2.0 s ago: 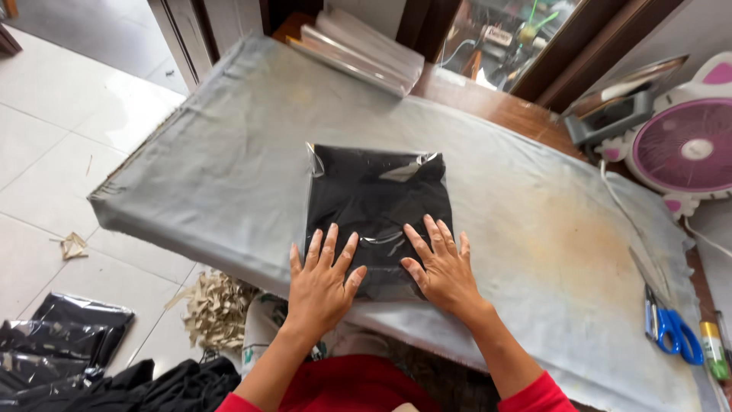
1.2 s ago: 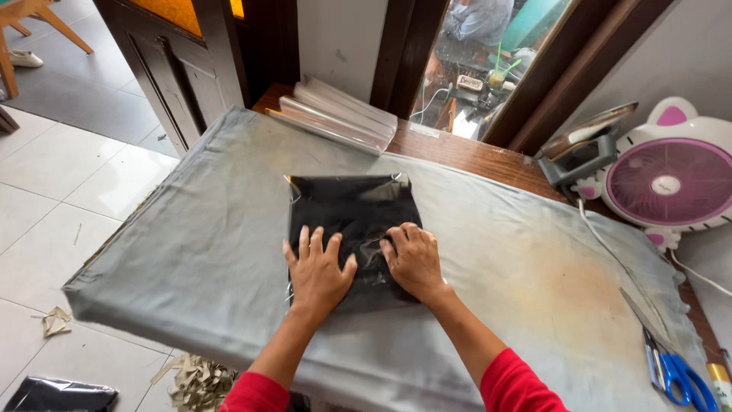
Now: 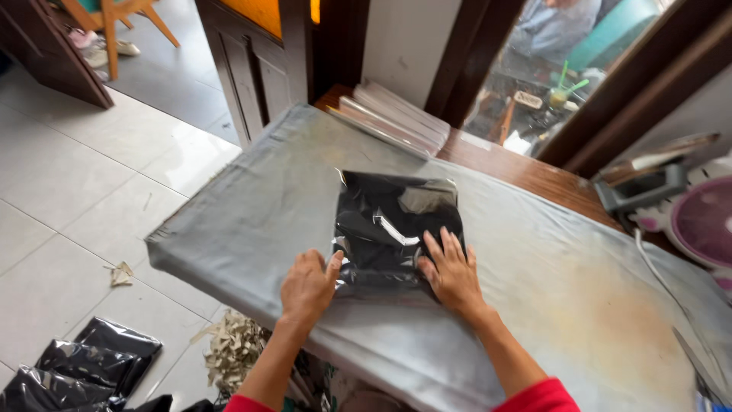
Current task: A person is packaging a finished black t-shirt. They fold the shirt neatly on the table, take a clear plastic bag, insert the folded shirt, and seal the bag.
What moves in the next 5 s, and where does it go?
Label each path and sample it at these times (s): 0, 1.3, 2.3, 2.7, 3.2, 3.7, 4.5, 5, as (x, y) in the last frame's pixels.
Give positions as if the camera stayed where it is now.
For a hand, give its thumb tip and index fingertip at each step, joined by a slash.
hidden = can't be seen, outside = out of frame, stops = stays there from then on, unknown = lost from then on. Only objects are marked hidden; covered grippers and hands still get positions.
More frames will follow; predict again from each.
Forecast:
black t-shirt packed in clear plastic bag: (396, 235) (379, 272) (400, 301) (401, 307) (403, 301) (407, 299) (403, 302) (413, 306)
left hand: (344, 263)/(325, 273) (308, 266)/(294, 254) (372, 282)/(357, 271) (378, 278)/(375, 277) (367, 266)/(362, 269) (385, 275)/(375, 268) (374, 273)/(365, 277) (386, 293)/(370, 271)
right hand: (422, 268)/(429, 241) (484, 302)/(483, 300) (461, 293)/(467, 276) (459, 293)/(462, 280) (456, 296)/(459, 282) stops

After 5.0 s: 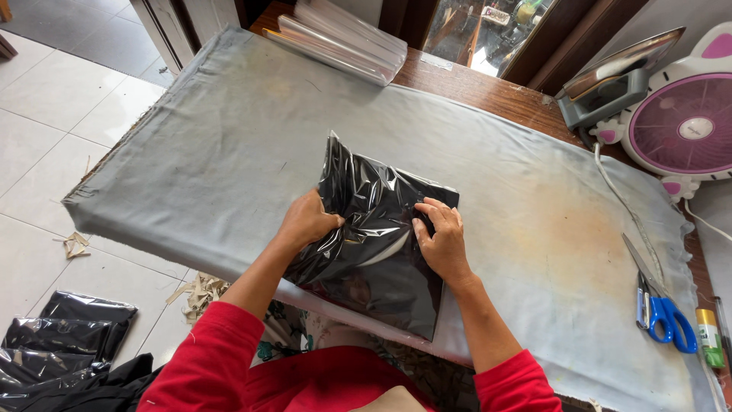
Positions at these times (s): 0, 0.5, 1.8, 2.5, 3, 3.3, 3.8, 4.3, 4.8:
black t-shirt packed in clear plastic bag: (375, 238) (365, 238) (350, 241) outside outside outside stops
left hand: (346, 228)/(328, 208) (340, 217)/(325, 215) (264, 367)/(253, 312) outside outside outside outside outside outside/(122, 404)

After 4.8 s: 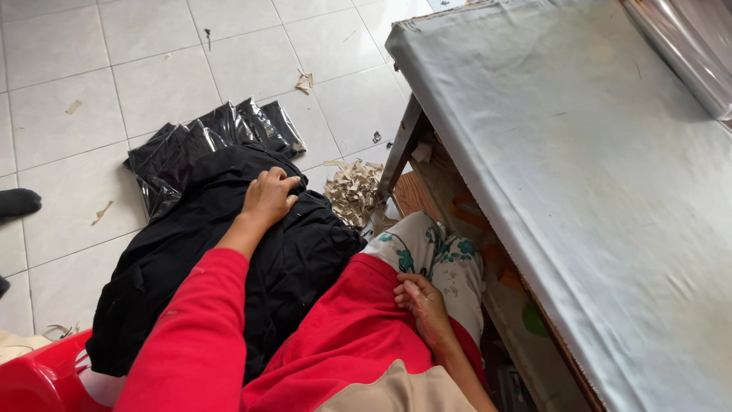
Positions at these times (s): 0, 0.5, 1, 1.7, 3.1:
loose black t-shirt with hem label: (234, 257) (234, 257) (234, 257) (234, 257) (246, 266)
left hand: (298, 203)/(299, 188) (357, 153)/(358, 133) (265, 239)/(258, 217) (209, 252)/(205, 259) (220, 344)/(203, 311)
right hand: (408, 289)/(400, 284) (415, 286)/(407, 283) (380, 256)/(380, 248) (356, 209)/(349, 190) (389, 239)/(353, 230)

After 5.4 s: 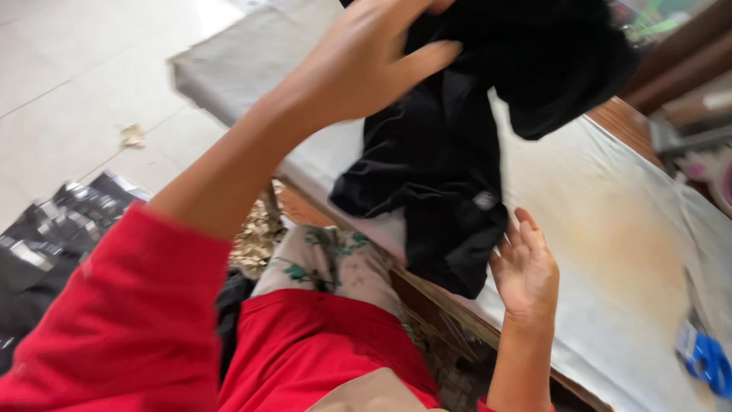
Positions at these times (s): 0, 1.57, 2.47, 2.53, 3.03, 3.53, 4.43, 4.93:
loose black t-shirt with hem label: (457, 126) (538, 76) (424, 157) (425, 158) (439, 182) (445, 178) (507, 125) (411, 173)
left hand: (445, 53)/(455, 3) (310, 1)/outside (278, 168)/(257, 133) (276, 166)/(258, 136) (292, 178)/(287, 157) (277, 180)/(275, 162) (306, 69)/(326, 54) unknown
right hand: (528, 233)/(520, 219) outside (512, 149)/(520, 176) (534, 151)/(539, 167) (567, 287)/(557, 278) (540, 300)/(542, 299) outside (476, 335)/(485, 307)

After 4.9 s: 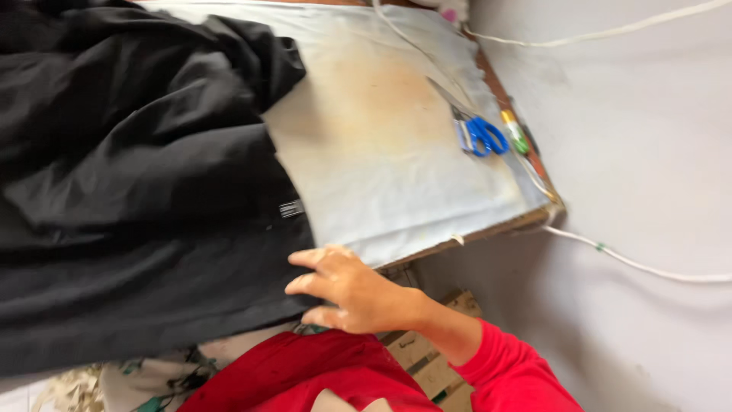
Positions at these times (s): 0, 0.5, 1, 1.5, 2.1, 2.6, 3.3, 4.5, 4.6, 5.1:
loose black t-shirt with hem label: (137, 183) (137, 183) (137, 183) (137, 183) (137, 183) (137, 183) (111, 239) (35, 242) (25, 242) (20, 248)
small black thread snips: (462, 132) (451, 121) (417, 162) (356, 277) (343, 273) (347, 271) (348, 273) (237, 358) (237, 335) (246, 325)
right hand: (313, 308)/(295, 283) (444, 141)/(455, 132) (429, 175)/(427, 171) (352, 288)/(347, 292) (342, 286)/(330, 287) (345, 285)/(334, 286) (346, 288)/(336, 289) (274, 349)/(264, 341) (275, 326)/(258, 311) (277, 323)/(272, 304)

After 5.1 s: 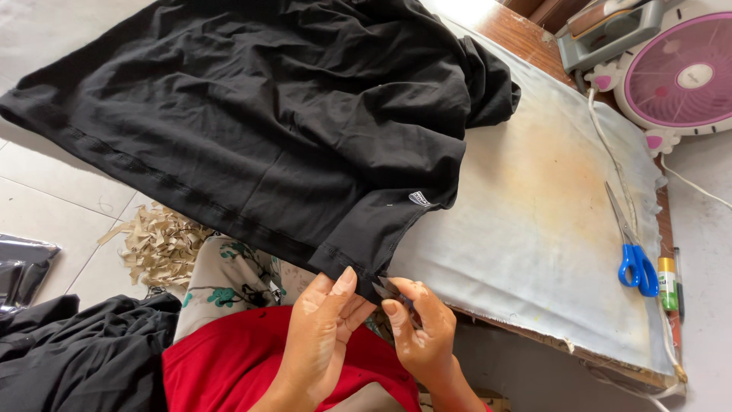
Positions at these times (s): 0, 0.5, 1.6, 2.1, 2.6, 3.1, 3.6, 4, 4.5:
loose black t-shirt with hem label: (274, 126) (282, 136) (293, 146) (293, 147) (298, 146) stops
small black thread snips: (391, 293) (415, 308) (447, 369) (449, 308) (443, 327) (437, 329) stops
left hand: (351, 277)/(366, 267) (360, 285)/(369, 285) (378, 294)/(389, 318) (395, 312)/(374, 340) (390, 313)/(396, 329) (390, 317)/(399, 328) (399, 321)/(409, 335) (402, 322)/(407, 344) (402, 323)/(394, 353)
right hand: (392, 308)/(394, 289) (391, 318)/(402, 295) (414, 367)/(424, 388) (418, 309)/(413, 313) (436, 334)/(425, 325) (423, 335)/(425, 322) stops

